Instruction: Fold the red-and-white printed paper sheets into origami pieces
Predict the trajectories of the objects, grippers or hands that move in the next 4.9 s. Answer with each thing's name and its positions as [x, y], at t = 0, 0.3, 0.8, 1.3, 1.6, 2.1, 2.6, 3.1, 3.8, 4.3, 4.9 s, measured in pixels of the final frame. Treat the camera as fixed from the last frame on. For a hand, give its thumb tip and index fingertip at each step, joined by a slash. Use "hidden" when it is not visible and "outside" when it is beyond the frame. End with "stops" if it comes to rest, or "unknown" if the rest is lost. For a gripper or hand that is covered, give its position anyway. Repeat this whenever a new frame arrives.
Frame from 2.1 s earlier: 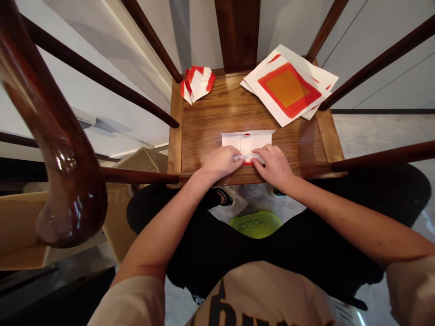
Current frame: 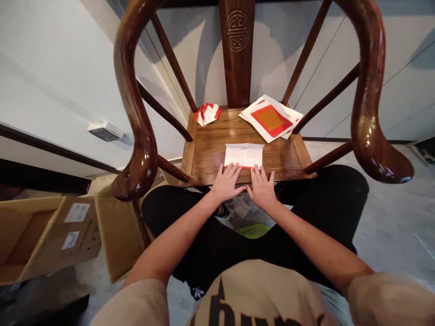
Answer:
partly folded white paper sheet with red edges: [243, 156] [243, 157] [244, 157] [246, 166] stops
left hand: [246, 187]/[243, 167] [244, 186]/[241, 166] [244, 182]/[237, 167] [240, 169]/[235, 166] [240, 170]/[237, 167] [240, 173]/[241, 171] [241, 172]/[241, 170] [241, 171]/[241, 170] [240, 172]/[240, 162] [239, 171]/[235, 156] [241, 177]/[243, 172]
right hand: [248, 185]/[251, 169] [255, 186]/[259, 169] [260, 165]/[261, 156] [253, 162]/[248, 163] [251, 167]/[247, 165] [251, 167]/[247, 167] [249, 166]/[245, 164] [249, 166]/[245, 164] [250, 166]/[245, 164] stops

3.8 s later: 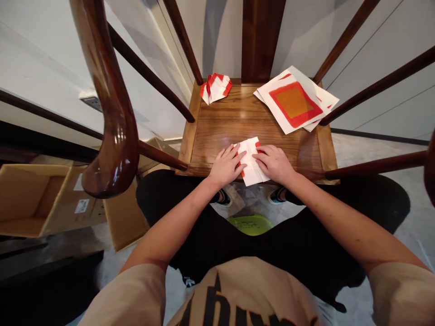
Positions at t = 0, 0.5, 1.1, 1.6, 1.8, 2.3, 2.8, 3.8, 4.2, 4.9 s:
left hand: [245, 165]/[246, 153] [245, 164]/[242, 146] [246, 172]/[248, 166] [243, 185]/[247, 173] [244, 179]/[247, 173] [248, 174]/[245, 172] [248, 174]/[245, 173] [242, 165]/[238, 154] [242, 169]/[242, 165] [246, 172]/[248, 168]
right hand: [258, 160]/[253, 157] [258, 159]/[254, 156] [259, 158]/[256, 155] [257, 165]/[255, 164] [255, 167]/[253, 166] [256, 167]/[253, 167] [254, 174]/[253, 166] [260, 157]/[256, 154] [263, 154]/[256, 154] [260, 156]/[256, 155]

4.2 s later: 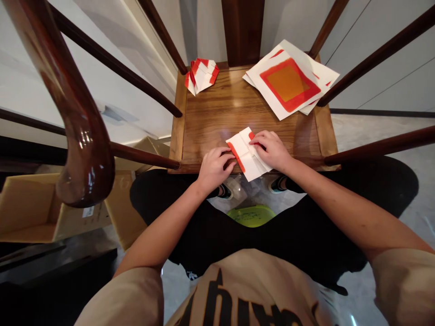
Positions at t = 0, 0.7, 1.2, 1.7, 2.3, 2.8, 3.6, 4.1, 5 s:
partly folded white paper sheet with red edges: [249, 154] [249, 154] [249, 154] [249, 155] [250, 155] [249, 152] [248, 151] [247, 141] [247, 138]
left hand: [235, 163]/[235, 158] [239, 166]/[241, 161] [240, 178]/[243, 161] [240, 176]/[243, 164] [243, 176]/[246, 172] [250, 171]/[250, 170] [253, 166]/[252, 167] [248, 154]/[248, 155] [248, 152]/[248, 154]
right hand: [256, 145]/[249, 145] [252, 147]/[249, 146] [251, 155]/[243, 146] [249, 158]/[245, 157] [250, 158]/[245, 156] [250, 157]/[245, 156] [257, 168]/[245, 156] [252, 156]/[243, 144] [253, 159]/[242, 143]

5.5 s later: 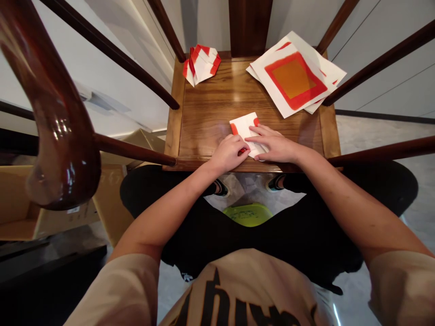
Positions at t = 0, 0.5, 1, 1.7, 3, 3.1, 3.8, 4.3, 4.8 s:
left hand: [249, 151]/[249, 152] [248, 151]/[248, 152] [248, 151]/[248, 152] [245, 150]/[236, 130] [240, 149]/[227, 123] [241, 150]/[227, 123] unknown

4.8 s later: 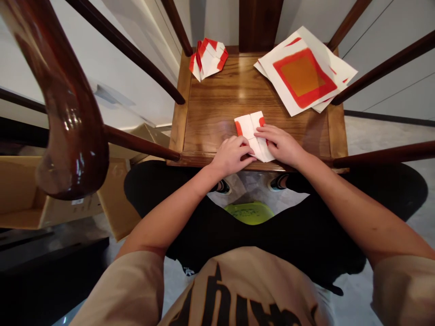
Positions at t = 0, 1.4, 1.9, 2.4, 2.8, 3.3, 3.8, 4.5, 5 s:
left hand: [255, 159]/[253, 155] [258, 155]/[254, 152] [257, 155]/[254, 151] [258, 155]/[254, 151] [259, 156]/[254, 148] [256, 160]/[252, 156] [254, 169]/[255, 156] [256, 173]/[255, 156] [245, 155]/[243, 153]
right hand: [267, 144]/[252, 135] [262, 159]/[254, 146] [262, 159]/[254, 146] [261, 160]/[253, 146] [259, 158]/[252, 144] [259, 160]/[252, 143] [260, 161]/[251, 144] [259, 159]/[251, 143] [259, 151]/[251, 145]

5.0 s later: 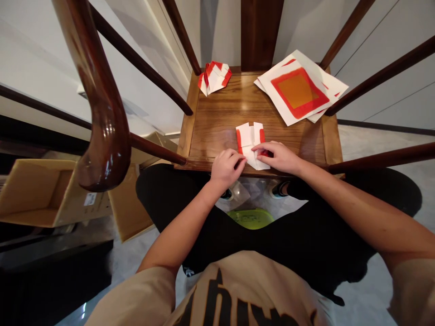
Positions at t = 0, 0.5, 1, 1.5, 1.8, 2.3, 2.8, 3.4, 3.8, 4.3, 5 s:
left hand: [246, 161]/[245, 159] [245, 162]/[245, 161] [241, 161]/[243, 161] [243, 165]/[245, 164] [245, 171]/[243, 170] [246, 169]/[243, 170] [246, 166]/[245, 168] [246, 167]/[244, 168] [246, 167]/[244, 166] [246, 166]/[245, 166] [242, 166]/[243, 166]
right hand: [258, 157]/[252, 152] [260, 174]/[255, 164] [254, 176]/[250, 172] [251, 165]/[251, 166] [252, 168]/[253, 168] [251, 166]/[257, 167] [252, 162]/[259, 164] [256, 162]/[259, 163] [256, 163]/[259, 162] [256, 165]/[250, 162] [252, 162]/[254, 161]

